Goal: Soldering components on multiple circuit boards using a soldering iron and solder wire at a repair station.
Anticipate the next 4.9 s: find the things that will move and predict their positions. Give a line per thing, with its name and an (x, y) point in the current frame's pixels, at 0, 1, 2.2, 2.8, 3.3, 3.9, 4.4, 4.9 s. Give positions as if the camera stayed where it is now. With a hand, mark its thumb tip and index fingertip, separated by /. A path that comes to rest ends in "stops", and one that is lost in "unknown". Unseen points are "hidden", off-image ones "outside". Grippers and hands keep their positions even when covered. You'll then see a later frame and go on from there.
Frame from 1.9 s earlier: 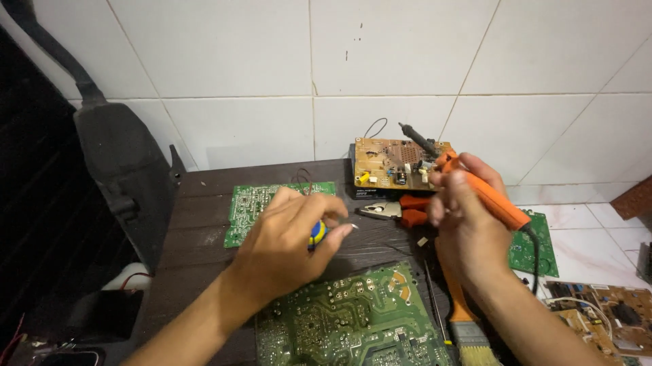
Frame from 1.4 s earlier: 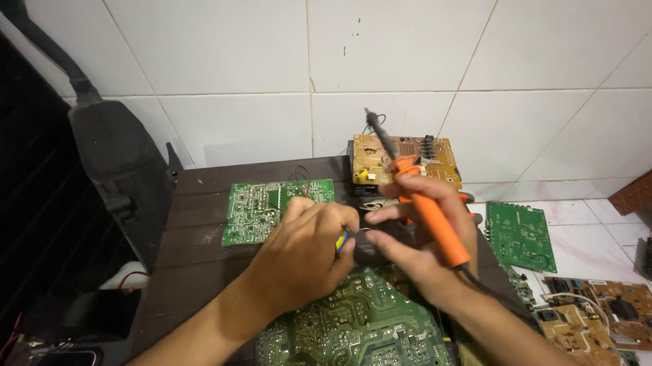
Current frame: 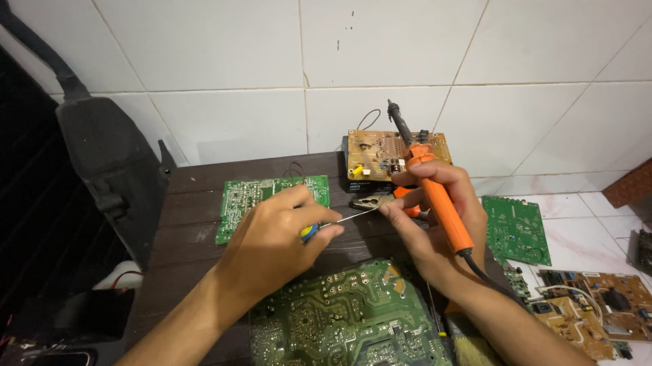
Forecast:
orange soldering iron: (429, 181) (451, 209) (442, 215) stops
blue and yellow solder wire spool: (309, 233) (274, 236) (283, 248) (288, 251) (287, 253) (289, 255) (293, 258) (297, 262)
left hand: (338, 227)/(336, 218) (317, 236)/(312, 239) (319, 249)/(310, 255) (324, 253)/(311, 259) (324, 253)/(310, 258) (324, 257)/(313, 264) (326, 261)/(315, 267) (330, 265)/(317, 270)
right hand: (385, 207)/(415, 173) (461, 182)/(457, 204) (450, 193)/(443, 213) (449, 192)/(438, 213) (449, 192)/(438, 213) (449, 193)/(441, 216) stops

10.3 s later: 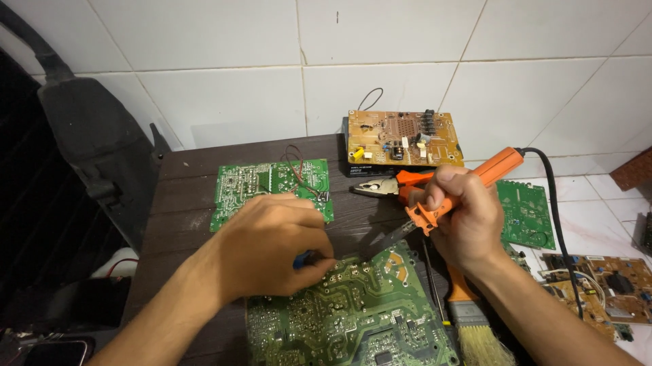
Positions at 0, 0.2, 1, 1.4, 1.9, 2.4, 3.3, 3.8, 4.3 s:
orange soldering iron: (441, 208) (441, 208) (442, 208) (443, 206) (455, 193) (455, 192) (457, 194) (458, 196) (452, 200)
blue and yellow solder wire spool: (303, 259) (304, 260) (293, 255) (287, 249) (266, 230) hidden hidden (228, 248) (228, 248)
left hand: (335, 261)/(324, 261) (337, 261)/(325, 262) (327, 252)/(313, 253) (320, 245)/(305, 251) (273, 239)/(267, 250) (303, 289)/(304, 280) (300, 296)/(306, 305) (340, 254)/(353, 257) (349, 240)/(353, 244)
right hand: (446, 178)/(437, 208) (446, 177)/(437, 208) (451, 179)/(442, 205) (453, 178)/(444, 203) (462, 165)/(457, 188) (463, 165)/(461, 188) (468, 165)/(458, 190) (467, 163)/(459, 189) (458, 170)/(456, 196)

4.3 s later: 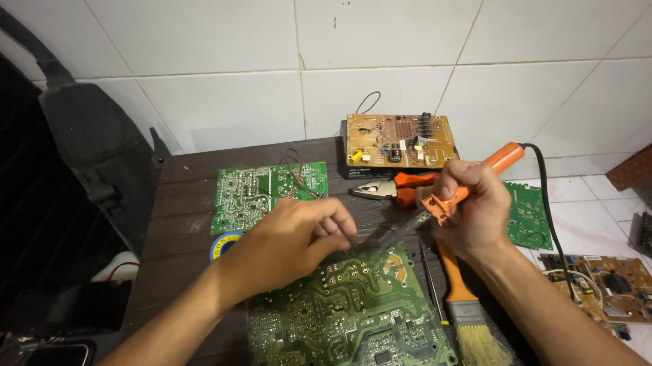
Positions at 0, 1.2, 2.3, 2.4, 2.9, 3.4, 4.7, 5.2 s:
left hand: (349, 240)/(352, 243) (358, 249)/(361, 240) stops

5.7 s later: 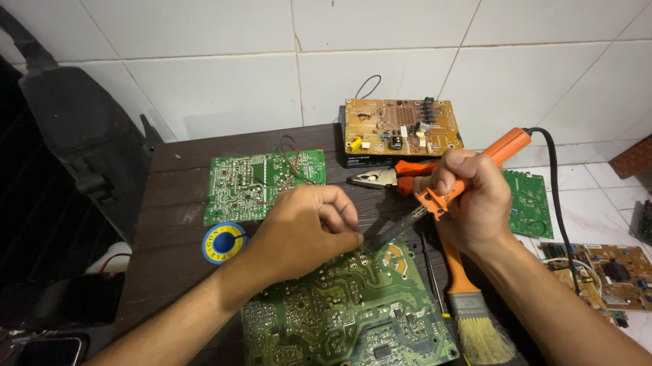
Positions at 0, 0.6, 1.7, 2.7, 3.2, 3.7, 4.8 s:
left hand: (360, 239)/(351, 233) (357, 241)/(353, 235) (360, 238)/(356, 241) (343, 205)/(350, 211) (339, 203)/(333, 218) (358, 238)/(349, 252) (348, 246)/(345, 261)
right hand: (455, 165)/(453, 191) (455, 164)/(451, 191) (455, 163)/(451, 190) (469, 158)/(471, 181) (470, 161)/(466, 185) (468, 166)/(467, 186) (460, 170)/(459, 190)

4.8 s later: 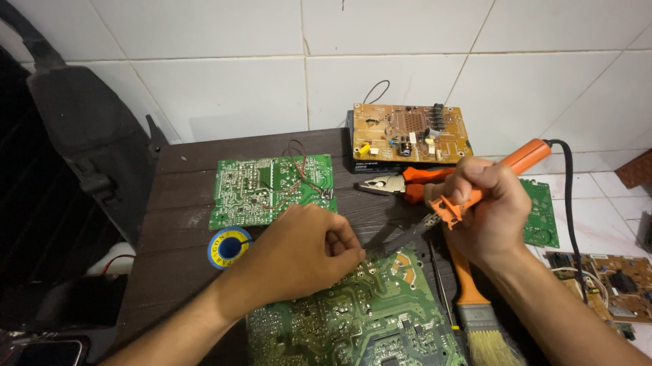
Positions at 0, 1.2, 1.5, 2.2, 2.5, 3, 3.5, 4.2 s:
orange soldering iron: (464, 202) (451, 210) stops
left hand: (356, 254)/(352, 269) (359, 251)/(351, 259) (357, 247)/(352, 257) (349, 247)/(354, 256) stops
right hand: (472, 179)/(471, 199) (459, 182)/(451, 208) (458, 184)/(453, 210) (457, 187)/(458, 211) (459, 189)/(458, 212) (461, 186)/(458, 211) stops

